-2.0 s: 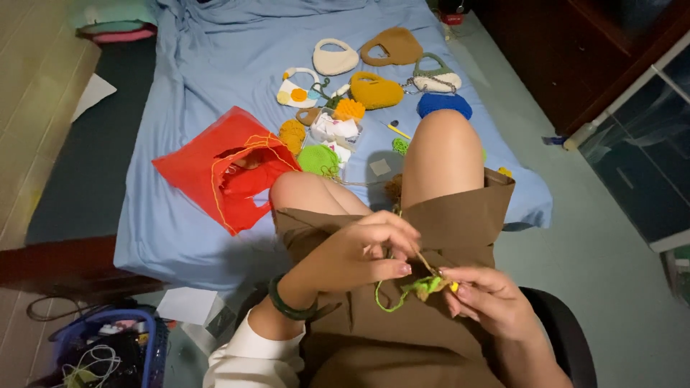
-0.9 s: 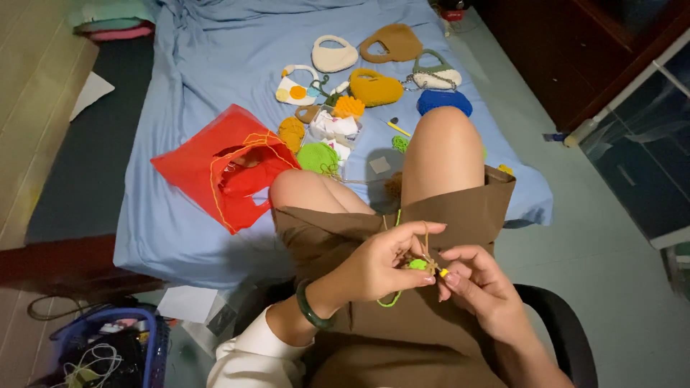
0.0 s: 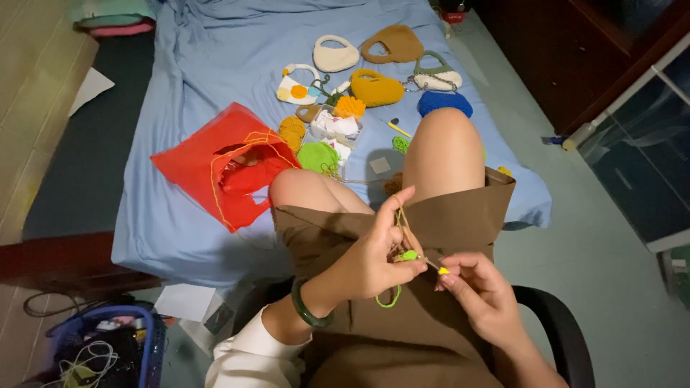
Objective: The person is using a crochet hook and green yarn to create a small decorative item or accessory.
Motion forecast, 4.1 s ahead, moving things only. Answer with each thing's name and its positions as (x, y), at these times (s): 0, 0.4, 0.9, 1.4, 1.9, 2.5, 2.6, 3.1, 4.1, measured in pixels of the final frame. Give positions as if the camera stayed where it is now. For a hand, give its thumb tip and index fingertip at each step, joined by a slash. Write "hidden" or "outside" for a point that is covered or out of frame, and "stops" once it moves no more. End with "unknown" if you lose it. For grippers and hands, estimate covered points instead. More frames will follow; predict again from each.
yellow-handled crochet hook: (442, 271) (434, 265) (429, 269) (437, 277) (444, 268) (460, 267) (462, 267) (457, 275) (447, 262)
small green and tan crochet piece: (409, 257) (403, 256) (400, 258) (415, 265) (428, 267) (443, 264) (443, 265) (435, 274) (421, 258)
left hand: (424, 267)/(414, 189) (418, 268)/(416, 190) (408, 272)/(420, 204) (430, 277)/(438, 216) (428, 266)/(433, 211) (441, 270)/(430, 205) (442, 274)/(432, 206) (447, 283)/(442, 209) (426, 257)/(416, 193)
right hand: (448, 279)/(443, 266) (444, 276)/(439, 268) (443, 281)/(435, 272) (444, 281)/(428, 260) (450, 276)/(440, 258) (445, 274)/(449, 264) (446, 272)/(448, 268) (443, 280)/(444, 284) (449, 270)/(453, 257)

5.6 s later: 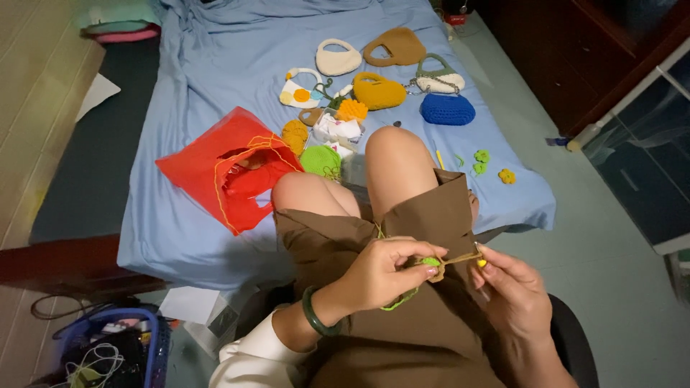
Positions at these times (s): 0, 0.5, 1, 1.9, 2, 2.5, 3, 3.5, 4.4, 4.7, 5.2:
yellow-handled crochet hook: (481, 262) (446, 272) (446, 270) (448, 270) (448, 266) (441, 269) (444, 261) (442, 266) (449, 266) (443, 268) (448, 267)
small green and tan crochet piece: (432, 266) (425, 271) (433, 281) (430, 264) (426, 258) (420, 258) (416, 257) (410, 254) (422, 265) (416, 263) (427, 259)
left hand: (434, 268)/(445, 254) (430, 270)/(427, 207) (433, 273)/(421, 195) (432, 272)/(438, 236) (436, 272)/(443, 231) (424, 259)/(449, 239) (424, 254)/(430, 215) (415, 250)/(423, 217) (428, 263)/(440, 233) (421, 266)/(440, 227) (425, 259)/(447, 232)
right hand: (484, 272)/(483, 250) (451, 278)/(440, 249) (451, 277)/(437, 260) (454, 277)/(443, 258) (454, 274)/(443, 254) (446, 272)/(432, 255) (447, 270)/(445, 255) (445, 274)/(439, 260) (455, 274)/(447, 249) (448, 276)/(435, 254) (451, 271)/(438, 241)

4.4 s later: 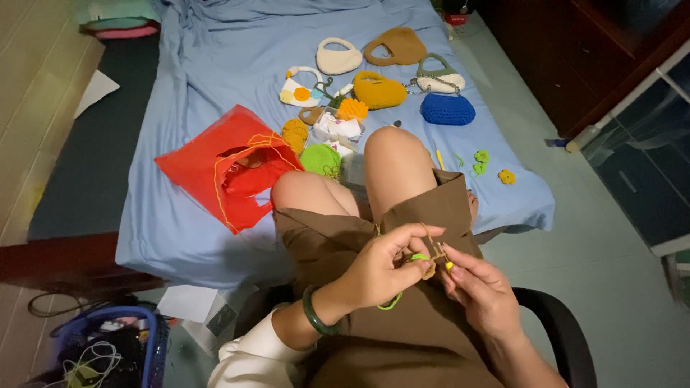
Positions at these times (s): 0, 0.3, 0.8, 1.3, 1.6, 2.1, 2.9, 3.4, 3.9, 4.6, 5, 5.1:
yellow-handled crochet hook: (448, 265) (443, 267) (448, 266) (452, 268) (454, 267) (449, 268) (454, 278) (457, 277) (456, 270) (462, 268) (464, 265) hidden
small green and tan crochet piece: (423, 264) (417, 262) (428, 257) (434, 268) (439, 267) (435, 268) (427, 265) (429, 266) (431, 266) (417, 261) stops
left hand: (428, 261)/(441, 232) (421, 264)/(441, 226) (425, 258)/(447, 231) (427, 268)/(447, 222) (432, 268)/(445, 217) (429, 268)/(444, 218) (410, 264)/(452, 232) (427, 266)/(455, 250) (433, 268)/(432, 204) (417, 256)/(419, 204) (414, 253)/(419, 204) (413, 253)/(418, 204)
right hand: (455, 273)/(447, 248) (448, 275)/(435, 253) (451, 270)/(438, 240) (457, 277)/(453, 249) (458, 277)/(457, 249) (454, 277)/(451, 251) (460, 284)/(447, 269) (462, 286)/(452, 266) (460, 277)/(450, 260) (472, 277)/(432, 263) (475, 274)/(435, 257) (476, 275)/(435, 257)

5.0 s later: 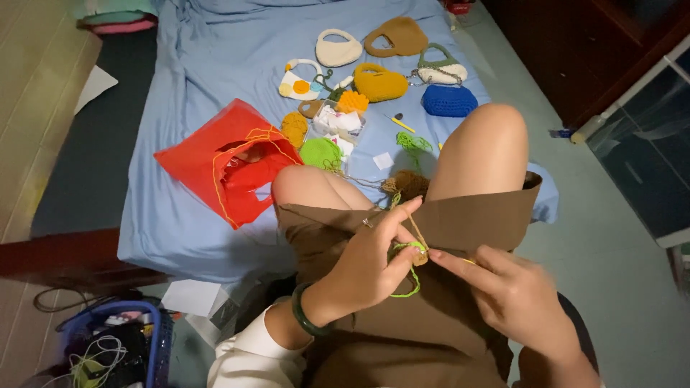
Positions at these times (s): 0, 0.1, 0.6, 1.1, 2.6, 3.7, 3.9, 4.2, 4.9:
yellow-handled crochet hook: (466, 261) hidden hidden hidden hidden (451, 259) (452, 259) (444, 259) (454, 252)
left hand: (414, 249)/(419, 199) (413, 249)/(418, 199) (409, 244)/(418, 198) (409, 244)/(418, 198) (425, 248)/(405, 186) (426, 256)/(432, 207) (425, 252)/(432, 221) (418, 252)/(439, 223) (421, 243)/(422, 205)
right hand: (476, 270)/(435, 253) (477, 271)/(436, 252) (473, 271)/(435, 244) (476, 272)/(435, 245) (459, 259)/(436, 241) (456, 266)/(431, 243) (457, 267)/(433, 242) (450, 262)/(426, 244) (452, 260)/(466, 232)

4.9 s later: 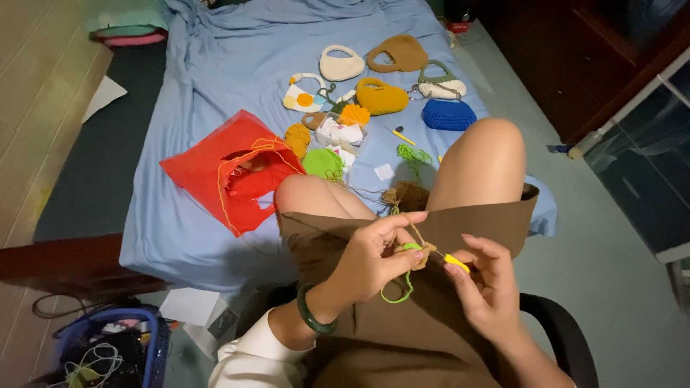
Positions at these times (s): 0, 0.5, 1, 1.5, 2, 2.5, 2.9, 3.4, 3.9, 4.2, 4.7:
small green and tan crochet piece: (416, 253) (410, 252) (426, 264) (423, 263) (419, 263) (422, 258) (427, 248) (431, 249) (415, 247) (416, 246) (423, 256)
left hand: (422, 252)/(423, 215) (411, 251)/(424, 225) (426, 263)/(439, 242) (419, 257)/(451, 238) (417, 259)/(434, 237) (416, 254)/(436, 233) (426, 249)/(436, 224) (430, 258)/(425, 216) (411, 250)/(424, 223) (409, 251)/(424, 223) (417, 261)/(431, 244)
right hand: (452, 270)/(465, 243) (454, 273)/(462, 240) (458, 277)/(443, 242) (452, 268)/(438, 254) (460, 276)/(439, 259) (474, 281)/(437, 256) (453, 269)/(437, 243) (447, 267)/(441, 251) (459, 268)/(431, 245) (458, 267)/(433, 244) (458, 271)/(440, 244)

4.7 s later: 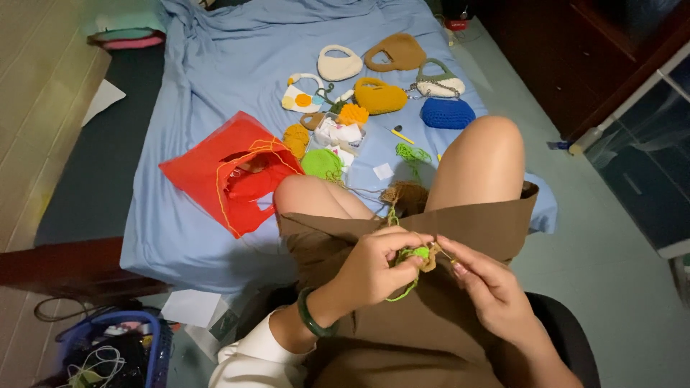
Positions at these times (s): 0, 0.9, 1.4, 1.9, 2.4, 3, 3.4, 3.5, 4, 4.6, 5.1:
yellow-handled crochet hook: (453, 262) (451, 269) (443, 258) (449, 258) (451, 263) (450, 266) (454, 263) (455, 266) (442, 271) (450, 264) hidden
left hand: (417, 261)/(431, 243) (426, 260)/(434, 239) (422, 252)/(435, 220) (417, 249)/(425, 220) (413, 247)/(428, 229) (422, 263)/(434, 255) (425, 266)/(438, 237) (417, 263)/(428, 239) (421, 266)/(446, 239) (421, 260)/(436, 235) (416, 260)/(434, 236)
right hand: (458, 270)/(440, 243) (458, 273)/(437, 254) (448, 260)/(436, 249) (451, 265)/(452, 254) (455, 269)/(448, 261) (455, 272)/(447, 237) (462, 270)/(446, 249) (463, 273)/(447, 251) (449, 277)/(434, 261) (456, 271)/(442, 253) (468, 281)/(437, 261)

